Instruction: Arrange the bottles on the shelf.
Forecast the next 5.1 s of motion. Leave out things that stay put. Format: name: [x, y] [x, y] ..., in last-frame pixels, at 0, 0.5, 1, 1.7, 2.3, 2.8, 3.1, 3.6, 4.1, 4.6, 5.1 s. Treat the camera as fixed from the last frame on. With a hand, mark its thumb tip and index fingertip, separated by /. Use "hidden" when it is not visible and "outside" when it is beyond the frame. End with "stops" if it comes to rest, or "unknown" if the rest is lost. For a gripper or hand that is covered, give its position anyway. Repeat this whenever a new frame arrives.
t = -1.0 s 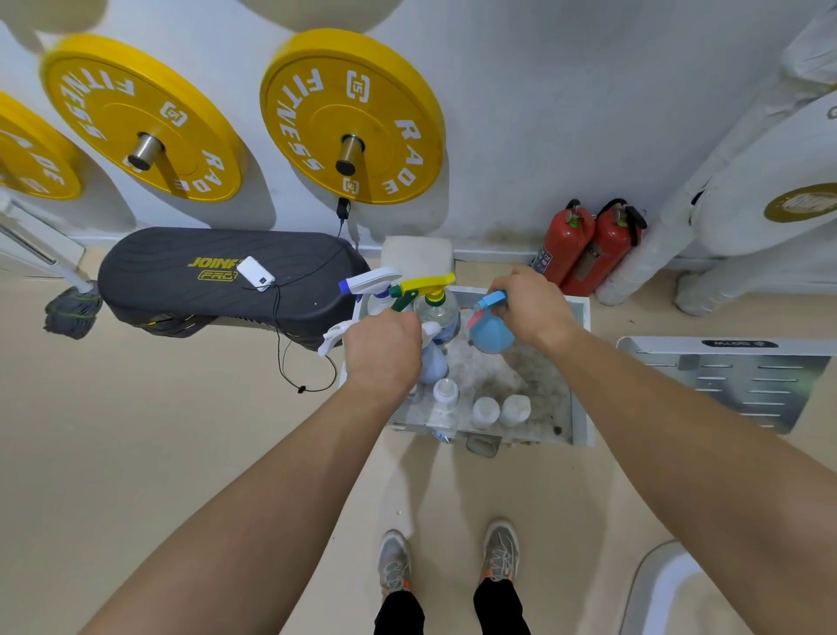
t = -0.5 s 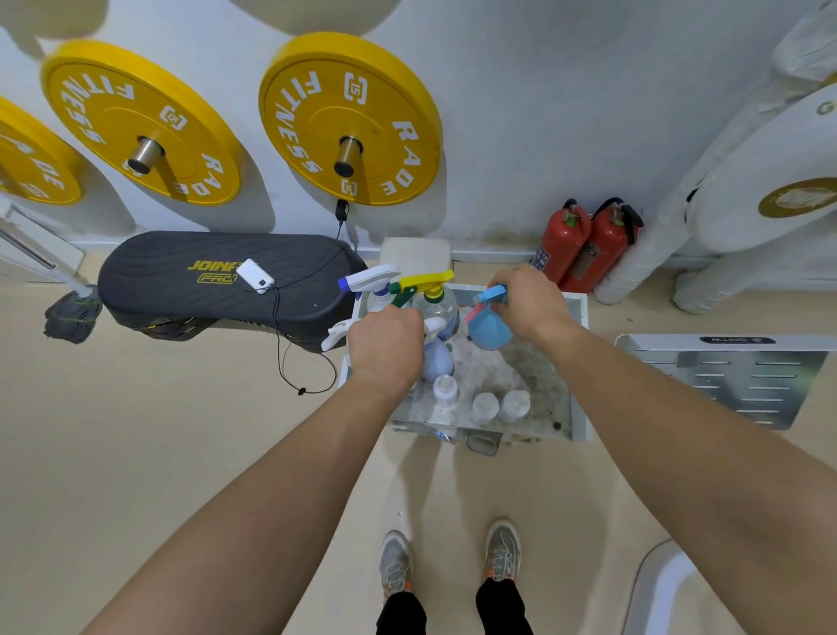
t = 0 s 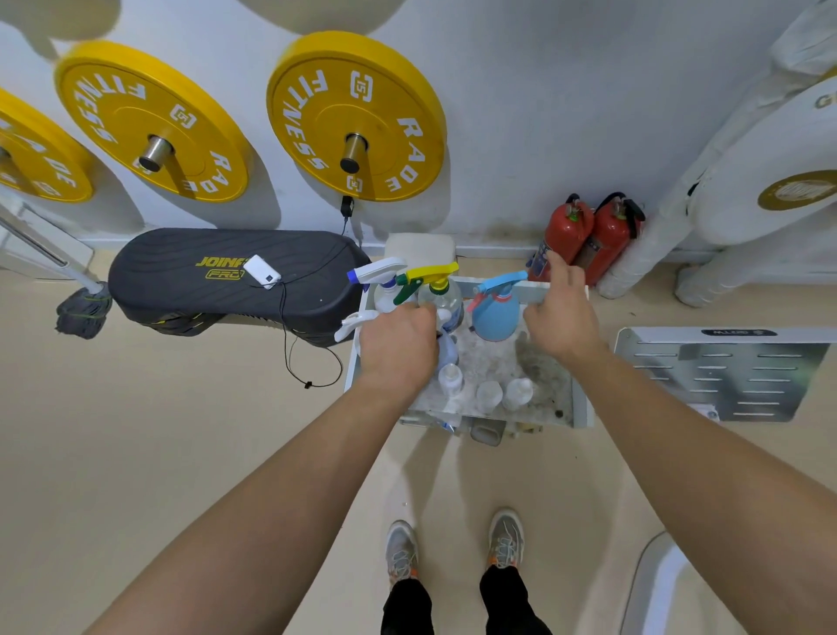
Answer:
small white bottle: [518, 393] [520, 392] [563, 345] [566, 313] stops
small white bottle: [450, 380] [459, 379] [472, 373] [508, 336] [535, 309] stops
small white bottle: [488, 395] [488, 395] [488, 395] hidden hidden [488, 395] [489, 394] [551, 362] [573, 337] stops
small clear bottle: hidden [377, 385] [377, 385] [377, 385] [377, 385] [419, 383] [423, 380] [467, 375] [514, 333] stops
left hand: [424, 328]/[419, 318] [459, 377]/[451, 359] [456, 361]/[453, 358] [534, 300]/[530, 299] [539, 317]/[530, 307] [426, 397]/[412, 362] [422, 374]/[411, 361] [473, 375]/[468, 364] [536, 324]/[528, 319] [539, 328]/[529, 317] [533, 335]/[528, 318]
right hand: [536, 306]/[551, 254] [509, 401]/[510, 377] [559, 345]/[561, 330] [581, 309]/[577, 295] [592, 327]/[598, 298] [475, 406]/[492, 370] [484, 400]/[488, 380] [548, 361]/[553, 352] [574, 336]/[576, 327] [571, 338]/[573, 328] [571, 343]/[571, 330]

